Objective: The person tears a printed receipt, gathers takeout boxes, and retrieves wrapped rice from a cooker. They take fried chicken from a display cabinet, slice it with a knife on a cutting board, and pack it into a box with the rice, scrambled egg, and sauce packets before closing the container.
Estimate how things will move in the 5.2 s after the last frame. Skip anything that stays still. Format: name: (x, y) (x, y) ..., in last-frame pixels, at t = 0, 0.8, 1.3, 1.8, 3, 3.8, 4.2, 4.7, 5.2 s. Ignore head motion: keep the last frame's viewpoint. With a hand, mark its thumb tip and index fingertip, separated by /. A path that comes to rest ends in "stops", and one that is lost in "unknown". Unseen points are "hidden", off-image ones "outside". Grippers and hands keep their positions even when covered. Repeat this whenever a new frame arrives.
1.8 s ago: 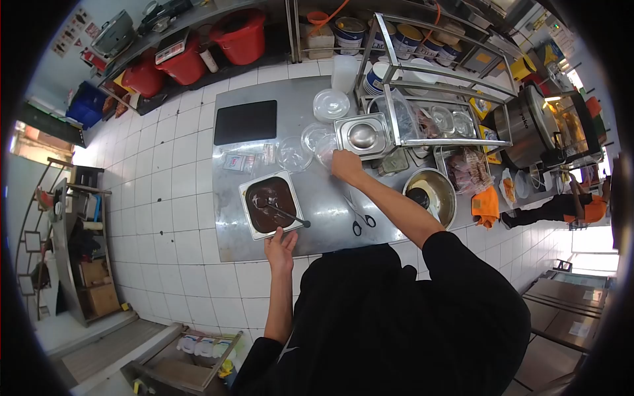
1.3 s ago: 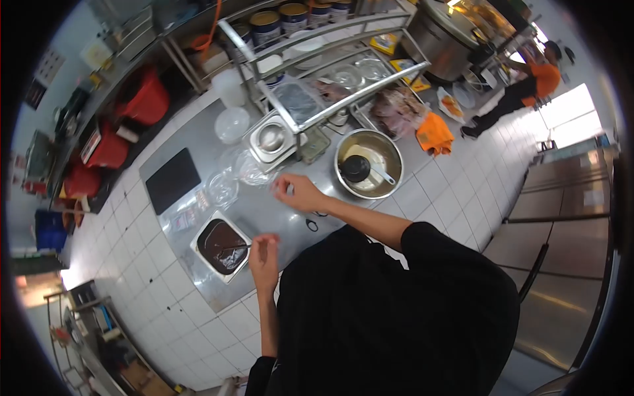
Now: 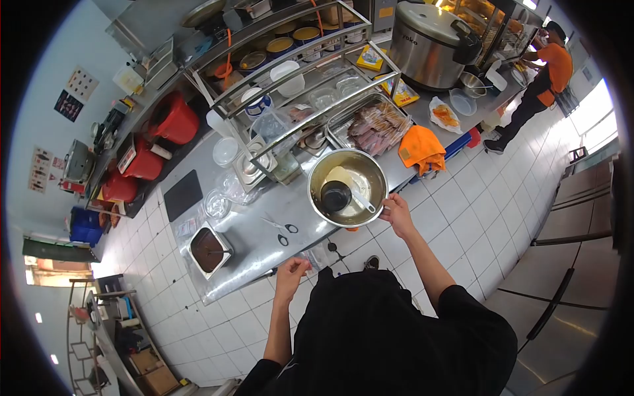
steel mixing bowl with ladle: (348, 188) (373, 206) (388, 208) (403, 177) (364, 189) (341, 186) (326, 186) stops
clear plastic bag of meat: (278, 123) (278, 123) (281, 119) (282, 121) (307, 135) (300, 144) (363, 153) (424, 276) (431, 304)
left hand: (305, 261)/(307, 264) (291, 175)/(294, 179) (290, 120)/(297, 126) (297, 113)/(302, 126) (318, 136)/(328, 142) (302, 150)/(314, 166) (353, 183)/(358, 195) (420, 301)/(408, 299) (431, 337)/(422, 331)
right hand: (384, 201)/(384, 200) (408, 222)/(409, 223) (413, 241)/(414, 242) (431, 204)/(431, 204) (402, 201)/(402, 201) (368, 198)/(365, 199) (387, 182)/(369, 180) (437, 279)/(419, 276) (435, 311)/(435, 306)

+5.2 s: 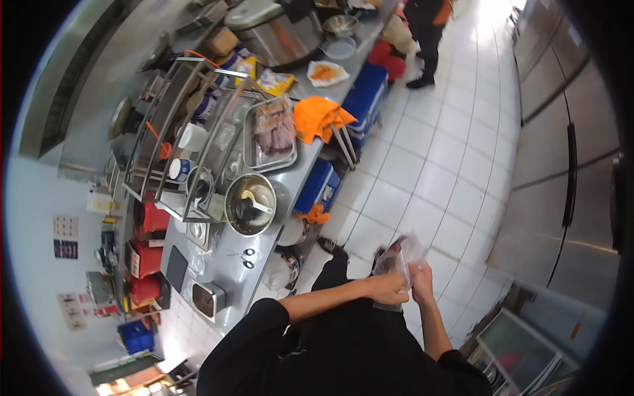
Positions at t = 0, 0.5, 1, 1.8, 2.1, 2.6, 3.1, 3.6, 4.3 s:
clear plastic bag of meat: (398, 258) (347, 172) (291, 70) (274, 80) (277, 65) (286, 78) (278, 79) stops
small clear plastic packet: hidden hidden (251, 192) (272, 149) (279, 152) (285, 153) (284, 169) (235, 220) (203, 229)
left hand: (404, 297)/(394, 293) (357, 206)/(351, 217) (238, 175)/(254, 188) (253, 137)/(265, 145) (258, 144)/(270, 151) (264, 141)/(275, 150) (263, 160)/(275, 166) (222, 228)/(223, 223) (216, 222)/(223, 225)
right hand: (410, 263)/(409, 257) (367, 168)/(368, 159) (294, 55)/(295, 51) (269, 68)/(268, 66) (272, 55)/(270, 53) (281, 67)/(279, 65) (279, 69)/(277, 64) (276, 68)/(271, 60) (354, 181)/(361, 182)

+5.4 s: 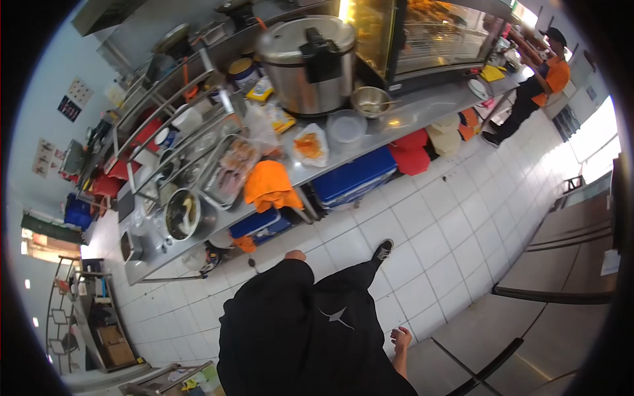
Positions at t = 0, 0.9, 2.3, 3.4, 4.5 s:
left hand: (301, 259)/(299, 260) (471, 202)/(465, 202) (551, 136)/(548, 138) (538, 88)/(537, 90) (513, 39)/(513, 40)
right hand: (393, 330)/(398, 327) (478, 287)/(476, 288) (568, 164)/(567, 165) (554, 111)/(554, 110) (533, 48)/(534, 48)

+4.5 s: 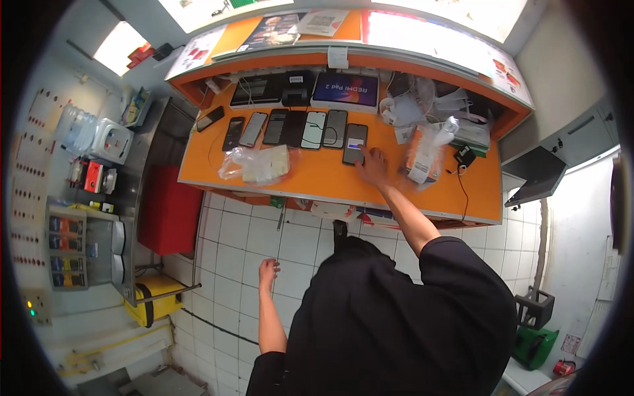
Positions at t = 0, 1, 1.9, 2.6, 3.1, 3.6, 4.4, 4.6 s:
printed paper receipt: hidden hidden (287, 81) (272, 77) (271, 77) (267, 78) (269, 86) (267, 87)
left hand: (273, 258)/(276, 258) (240, 159)/(238, 170) (291, 108)/(294, 94) stops
right hand: (359, 162)/(362, 145) (321, 121)/(327, 110) (279, 85)/(283, 81) (276, 86)/(275, 83) (276, 88)/(277, 85) (269, 89)/(271, 87) (269, 108)/(271, 106) (266, 109)/(269, 107)

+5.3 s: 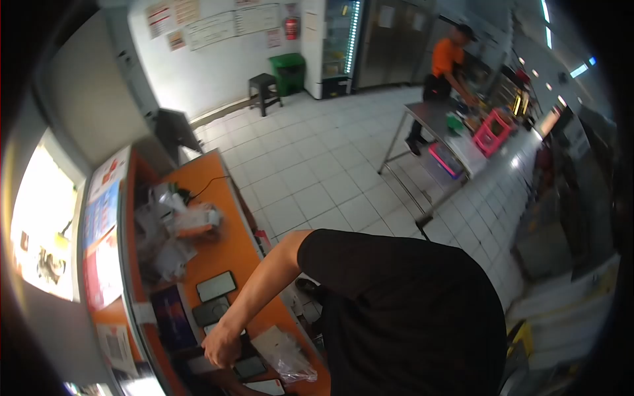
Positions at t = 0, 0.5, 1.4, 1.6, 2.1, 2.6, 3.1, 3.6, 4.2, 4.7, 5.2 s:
printed paper receipt: (201, 364) (209, 350) (363, 103) (365, 82) (362, 48) (374, 37) (386, 36) (407, 40) (425, 44) (456, 53) (494, 67)
left hand: (213, 345)/(205, 348) (202, 332)/(191, 335) (362, 126)/(365, 128) (359, 106)/(366, 107) (343, 66)/(349, 69) (361, 49)/(363, 50) (373, 47)/(373, 45) (391, 45)/(392, 44) (427, 45)/(429, 45) (459, 53)/(460, 54) (488, 58)/(490, 59)
right hand: (232, 365)/(227, 359) (233, 339)/(224, 340) (368, 77)/(367, 76) (369, 61)/(369, 63) (371, 34)/(371, 36) (381, 28)/(380, 29) (392, 29)/(392, 29) (416, 35)/(416, 36) (431, 43)/(430, 43) (462, 53)/(466, 54) (500, 63)/(501, 64)

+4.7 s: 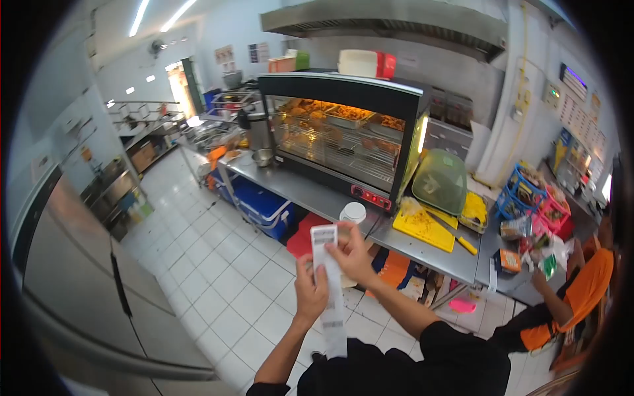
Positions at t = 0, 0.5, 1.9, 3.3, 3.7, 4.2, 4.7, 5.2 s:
printed paper receipt: (330, 287) (351, 115) hidden hidden hidden hidden hidden hidden
stack of flat orange and navy takeout boxes: (393, 269) (393, 269) (393, 269) (397, 274) (395, 270) (397, 271) (389, 279) (378, 293)
left hand: (321, 267)/(316, 257) (330, 114)/(332, 106) unknown
right hand: (327, 245)/(336, 223) (357, 87)/(361, 86) unknown

